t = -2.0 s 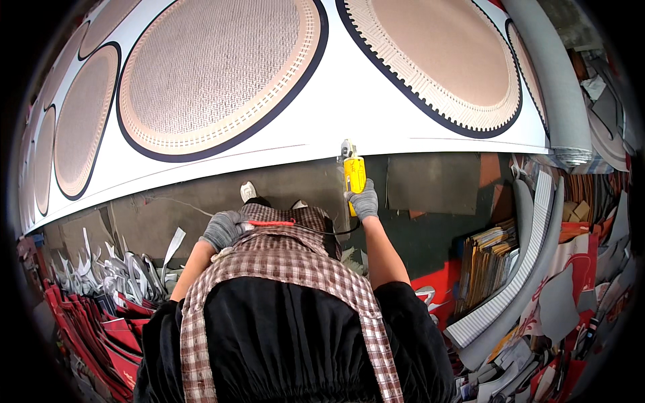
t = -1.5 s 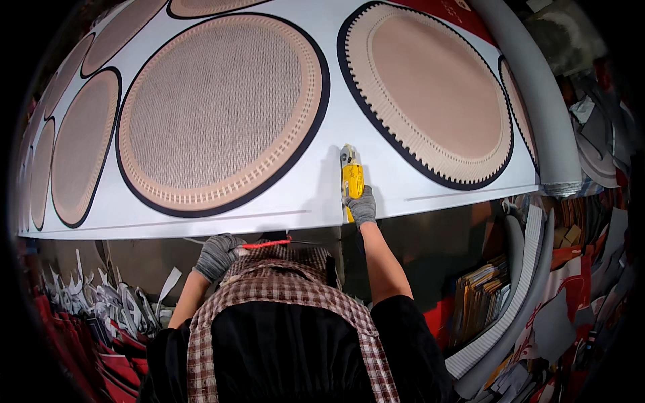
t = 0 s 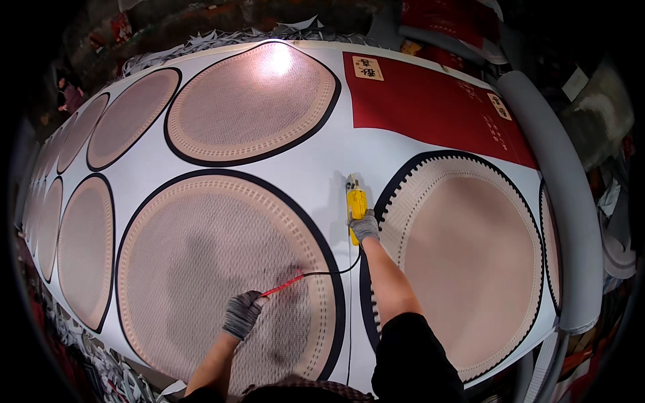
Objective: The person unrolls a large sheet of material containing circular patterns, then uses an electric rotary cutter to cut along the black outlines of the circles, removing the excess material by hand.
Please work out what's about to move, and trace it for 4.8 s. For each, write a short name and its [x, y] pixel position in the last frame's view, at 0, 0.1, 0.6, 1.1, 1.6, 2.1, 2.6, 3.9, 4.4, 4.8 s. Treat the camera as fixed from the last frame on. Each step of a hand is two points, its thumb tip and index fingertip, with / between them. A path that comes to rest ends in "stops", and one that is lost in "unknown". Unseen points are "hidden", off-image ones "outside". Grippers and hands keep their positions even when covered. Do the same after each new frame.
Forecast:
yellow electric rotary cutter: [356, 203] [353, 187] [350, 136] [349, 129] [352, 109] [350, 174] [369, 308] outside outside outside
power cord with red tape: [284, 285] [284, 242] [294, 189] [294, 191] [303, 187] [281, 228] [271, 383] outside outside outside
left hand: [264, 299]/[260, 301] [265, 277]/[260, 281] [284, 237]/[280, 232] [288, 242]/[281, 237] [288, 242]/[283, 235] [290, 255]/[285, 237] [273, 372]/[269, 358] outside outside outside
right hand: [355, 215]/[357, 213] [347, 198]/[354, 196] [340, 149]/[352, 145] [339, 138]/[350, 134] [345, 115]/[352, 115] [346, 185]/[348, 180] [362, 326]/[365, 312] outside outside outside

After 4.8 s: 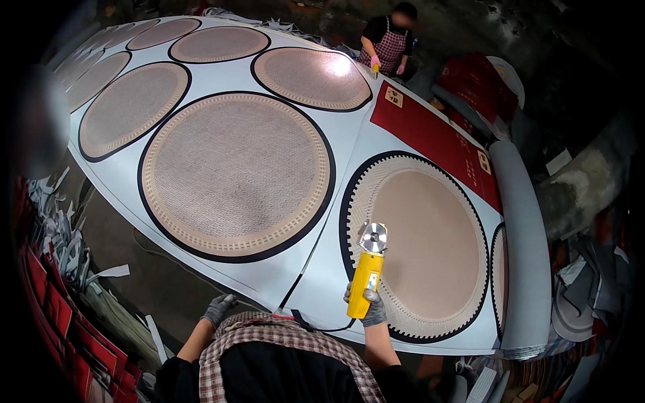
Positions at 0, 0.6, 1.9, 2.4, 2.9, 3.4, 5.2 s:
yellow electric rotary cutter: [368, 270] [344, 254] [336, 252] [360, 270] [376, 285] [374, 276] [413, 258]
large white sheet with woven circle patterns: [222, 116] [222, 116] [222, 116] [218, 125] [226, 117] [227, 116] [206, 109]
power cord with red tape: [282, 316] [284, 309] [287, 313] [307, 290] stops
left hand: [230, 296]/[234, 297] [197, 302]/[204, 305] [207, 312]/[214, 305] [234, 291]/[237, 295] [245, 291]/[246, 291] [242, 298]/[241, 297] [268, 227]/[264, 220]
right hand: [365, 294]/[355, 276] [346, 276]/[331, 261] [344, 275]/[328, 261] [362, 290]/[348, 281] [376, 303]/[365, 294] [376, 294]/[363, 285] [408, 272]/[398, 256]

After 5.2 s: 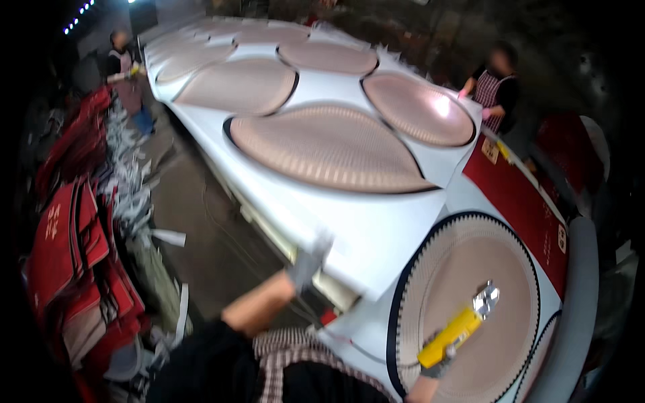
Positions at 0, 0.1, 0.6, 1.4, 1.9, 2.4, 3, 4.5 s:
yellow electric rotary cutter: [460, 327] [460, 322] [471, 310] [451, 321] [433, 290] [412, 246] [358, 283] [275, 269]
large white sheet with woven circle patterns: [297, 116] [305, 104] [327, 110] [341, 133] [294, 118] [313, 153] [313, 153] [306, 160]
power cord with red tape: [338, 337] [338, 337] [338, 337] [338, 337] [338, 337] [333, 297] [247, 266] [251, 215]
left hand: [327, 251]/[326, 242] [325, 256]/[324, 245] [365, 262]/[363, 264] [341, 284]/[343, 297] [347, 285]/[348, 305] [341, 321]/[338, 316] [204, 205]/[204, 212] [240, 193]/[239, 202]
right hand: [448, 340]/[447, 320] [451, 340]/[449, 319] [462, 328]/[462, 308] [441, 342]/[438, 325] [427, 311]/[418, 294] [406, 269]/[398, 249] [346, 291]/[352, 286] [258, 264]/[271, 274]

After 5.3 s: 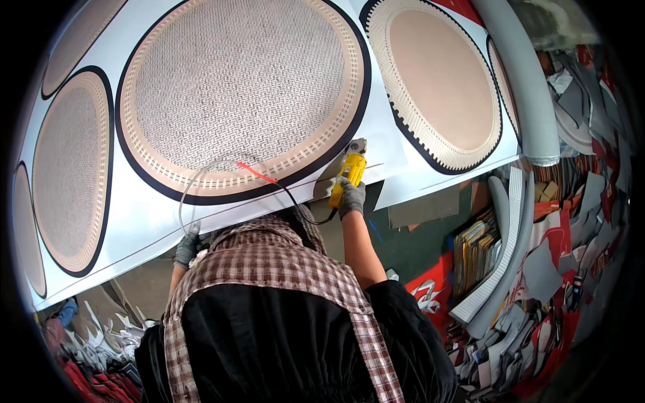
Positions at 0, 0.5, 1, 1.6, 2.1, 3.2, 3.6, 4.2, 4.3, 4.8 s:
yellow electric rotary cutter: [350, 172] [377, 137] [385, 103] [387, 66] [382, 47] [358, 10] outside outside outside outside
large white sheet with woven circle patterns: [207, 111] [214, 106] [212, 101] [204, 102] [207, 99] [209, 74] stops
power cord with red tape: [257, 173] [269, 199] [296, 176] [327, 158] [351, 141] [338, 26] [327, 28] [321, 10] [317, 6] outside
left hand: [194, 225]/[201, 229] [185, 233]/[192, 236] [209, 227]/[218, 233] [232, 224]/[233, 228] [264, 217]/[265, 225] [224, 37]/[224, 41] [234, 45]/[232, 41] [244, 48]/[237, 39] stops
right hand: [338, 177]/[348, 175] [365, 146]/[375, 144] [374, 115]/[384, 109] [381, 79]/[390, 73] [378, 61]/[386, 52] [363, 19]/[366, 10] [348, 6]/outside outside outside outside

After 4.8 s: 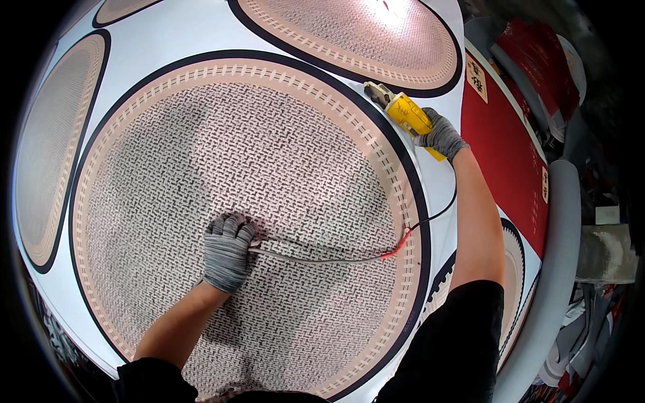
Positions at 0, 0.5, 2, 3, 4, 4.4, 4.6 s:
yellow electric rotary cutter: [407, 116] [379, 87] [260, 37] [209, 33] outside outside outside
power cord with red tape: [398, 247] [401, 225] [387, 156] [414, 154] [287, 375] [312, 388] [318, 388]
left hand: [254, 244]/[252, 227] [253, 243]/[252, 228] [264, 243]/[265, 228] [272, 242]/[272, 227] outside outside outside
right hand: [414, 144]/[418, 115] [392, 113]/[395, 78] [284, 46]/[273, 20] [226, 21]/[226, 15] outside outside outside

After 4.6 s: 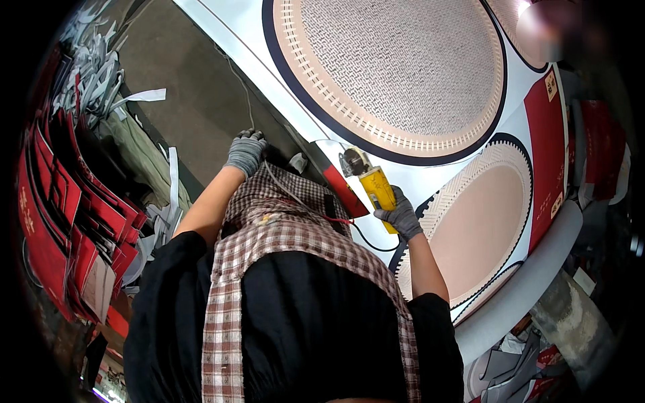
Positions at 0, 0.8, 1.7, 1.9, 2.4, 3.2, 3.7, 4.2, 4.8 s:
yellow electric rotary cutter: [375, 188] [360, 150] [301, 78] [294, 60] [279, 19] outside outside outside outside
power cord with red tape: [336, 219] [348, 192] [323, 158] [308, 145] [275, 115] stops
left hand: [261, 153]/[263, 145] [229, 181]/[228, 169] [135, 123]/[136, 117] [130, 90]/[132, 84] [140, 43]/[144, 39] outside outside outside outside
right hand: [374, 212]/[384, 189] [368, 173]/[375, 147] [291, 102]/[311, 83] [285, 83]/[303, 67] [260, 33]/[282, 27] outside outside outside outside

